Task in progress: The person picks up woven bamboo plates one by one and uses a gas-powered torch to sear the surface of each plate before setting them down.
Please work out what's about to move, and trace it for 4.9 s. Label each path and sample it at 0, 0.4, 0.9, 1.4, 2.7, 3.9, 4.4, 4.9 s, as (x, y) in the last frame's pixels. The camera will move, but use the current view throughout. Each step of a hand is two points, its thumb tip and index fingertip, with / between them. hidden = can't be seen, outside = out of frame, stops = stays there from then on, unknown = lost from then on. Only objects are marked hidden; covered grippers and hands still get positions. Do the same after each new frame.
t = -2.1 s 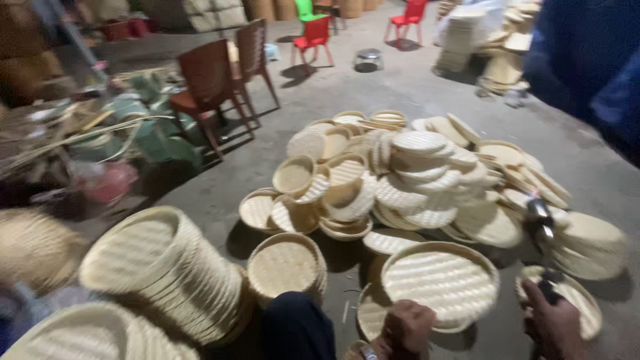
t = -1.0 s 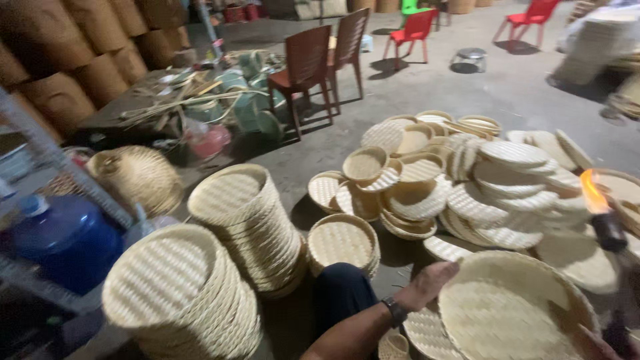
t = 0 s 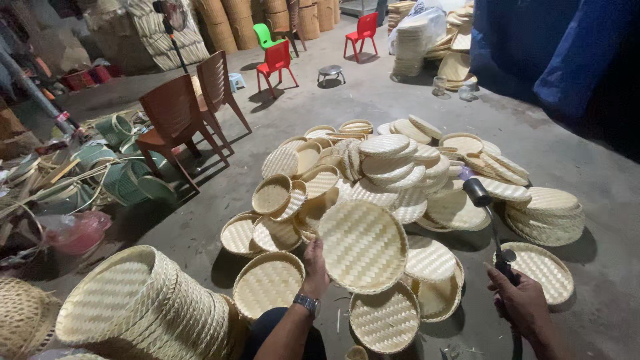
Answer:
gas torch with green hose: (496, 235) (483, 238) (411, 268) (413, 256) (423, 244) (396, 223) hidden hidden
woven bamboo plate: (362, 247) (358, 244) (325, 209) (325, 211) (337, 221) (345, 223) (338, 208) (296, 230)
left hand: (318, 234)/(329, 230) (314, 240)/(314, 235) (292, 222)/(292, 215) (292, 224)/(294, 217) (300, 224)/(302, 218) (306, 223)/(308, 215) (296, 222)/(299, 217) (270, 228)/(270, 225)
right hand: (492, 270)/(495, 289) (486, 274)/(487, 286) (439, 303)/(435, 303) (437, 291)/(432, 292) (440, 274)/(449, 294) (415, 251)/(411, 255) (389, 228)/(388, 231) unknown

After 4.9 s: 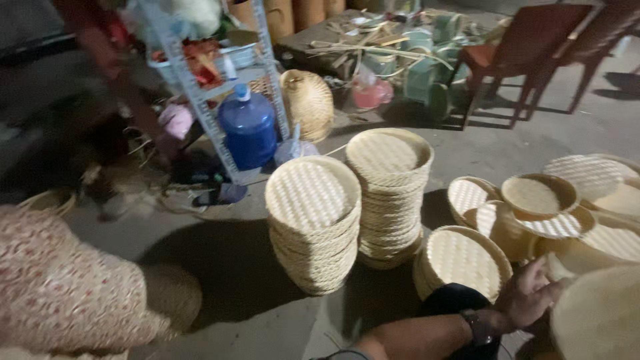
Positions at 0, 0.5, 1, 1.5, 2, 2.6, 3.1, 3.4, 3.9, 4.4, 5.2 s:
woven bamboo plate: (602, 318) outside outside outside outside outside outside outside outside outside outside
left hand: (572, 281)/(563, 270) outside outside (592, 273)/(600, 276) (567, 264)/(573, 259) (588, 285)/(596, 284) (582, 275)/(591, 274) (584, 278)/(592, 276) (600, 306)/(606, 316) outside outside

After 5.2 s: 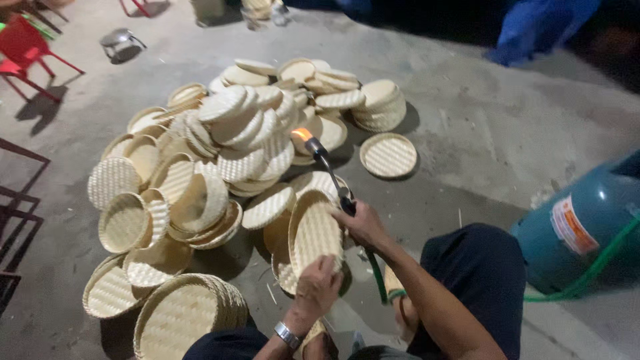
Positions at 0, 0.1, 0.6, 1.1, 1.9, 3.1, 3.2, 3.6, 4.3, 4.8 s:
gas torch with green hose: (332, 176) (335, 179) (337, 178) (339, 183) (337, 185) (296, 210) (307, 193) (298, 205) (311, 239) (320, 156)
woven bamboo plate: (315, 238) (323, 235) (326, 237) (319, 237) (276, 220) (241, 212) (237, 212) (234, 210) (216, 211) (248, 215)
left hand: (341, 273)/(335, 258) (331, 266)/(327, 254) (314, 254)/(312, 242) (312, 252)/(309, 238) (244, 229)/(251, 229) (190, 242)/(204, 233) (184, 244)/(198, 232) (184, 246)/(197, 234) (171, 253)/(178, 240) (191, 248)/(204, 231)
right hand: (331, 213)/(343, 217) (335, 210)/(346, 218) (346, 214)/(355, 227) (348, 220)/(352, 230) (354, 220)/(357, 227) (334, 233)/(337, 240) (339, 225)/(342, 233) (335, 233)/(337, 239) (348, 251)/(347, 256) (333, 203)/(340, 208)

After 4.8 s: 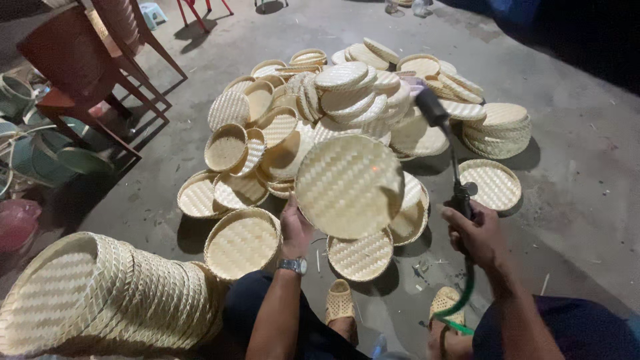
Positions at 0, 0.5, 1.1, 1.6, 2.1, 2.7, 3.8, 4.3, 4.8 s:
gas torch with green hose: (453, 160) (463, 159) (438, 176) (393, 157) (347, 137) (350, 165) (351, 178) (364, 202) (361, 221)
woven bamboo plate: (349, 187) (390, 205) (401, 249) (305, 187) (249, 169) (272, 173) (276, 172) (258, 170) (256, 168)
left hand: (292, 194)/(306, 184) (324, 210)/(337, 199) (353, 211)/(360, 219) (280, 176)/(290, 187) (223, 181)/(231, 174) (233, 199)/(232, 185) (227, 193)/(240, 180) (215, 198)/(221, 186) (216, 195)/(219, 180)
right hand: (446, 212)/(449, 219) (452, 209)/(453, 215) (451, 226)/(451, 221) unknown

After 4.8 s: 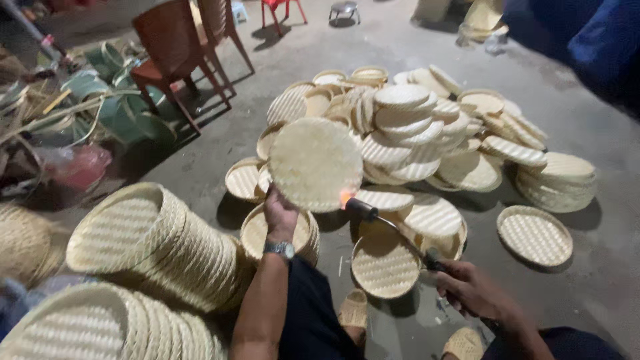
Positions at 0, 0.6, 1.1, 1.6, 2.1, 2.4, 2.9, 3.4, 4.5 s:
gas torch with green hose: (405, 238) (418, 214) (421, 204) (459, 183) (468, 184) (436, 202) (432, 189) (471, 189) (531, 174)
woven bamboo plate: (316, 165) (333, 178) (341, 184) (379, 205) (408, 248) (381, 196) (347, 165) (275, 190) (274, 228)
left hand: (276, 182)/(281, 169) (305, 185)/(313, 181) (346, 228)/(355, 225) (406, 263)/(410, 248) (361, 218)/(366, 215) (338, 196)/(347, 191) (314, 180)/(315, 173) (250, 208)/(252, 211) (384, 211)/(380, 206)
right hand: (438, 273)/(432, 275) (440, 253)/(434, 254) (444, 242)/(440, 244) (433, 226)/(437, 238) (472, 236)/(473, 237) (458, 242)/(450, 245) (452, 229)/(446, 232) (480, 228)/(478, 239) (519, 208)/(521, 222)

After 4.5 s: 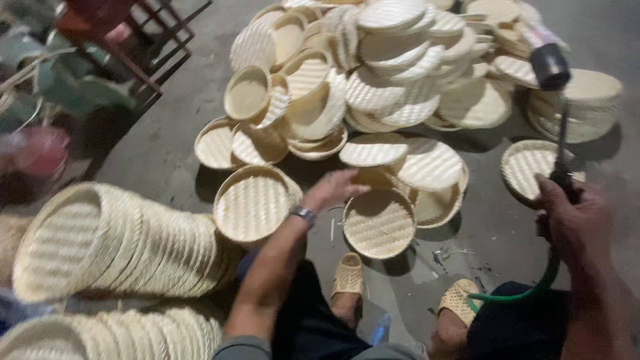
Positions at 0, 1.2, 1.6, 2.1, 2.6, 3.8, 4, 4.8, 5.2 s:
gas torch with green hose: (562, 135) (494, 148) (439, 204) (437, 214) (435, 202) (390, 193) (402, 188) (406, 157) (485, 144)
woven bamboo plate: (379, 222) (355, 174) (319, 115) (317, 119) (326, 138) (339, 137) (329, 125) (344, 134) (374, 145)
left hand: (365, 191)/(362, 180) (355, 203)/(358, 206) (303, 162)/(305, 162) (283, 163)/(287, 158) (283, 166)/(288, 171) (291, 163)/(297, 154) (282, 160)/(285, 149) (292, 171)/(298, 162) (332, 211)/(344, 198)
right hand: (541, 184)/(541, 201) (512, 202)/(510, 209) (468, 255)/(460, 237) (464, 261)/(457, 255) (459, 246)/(465, 262) (423, 229)/(417, 232) (434, 234)/(426, 233) (426, 206)/(426, 202) (442, 193)/(449, 199)

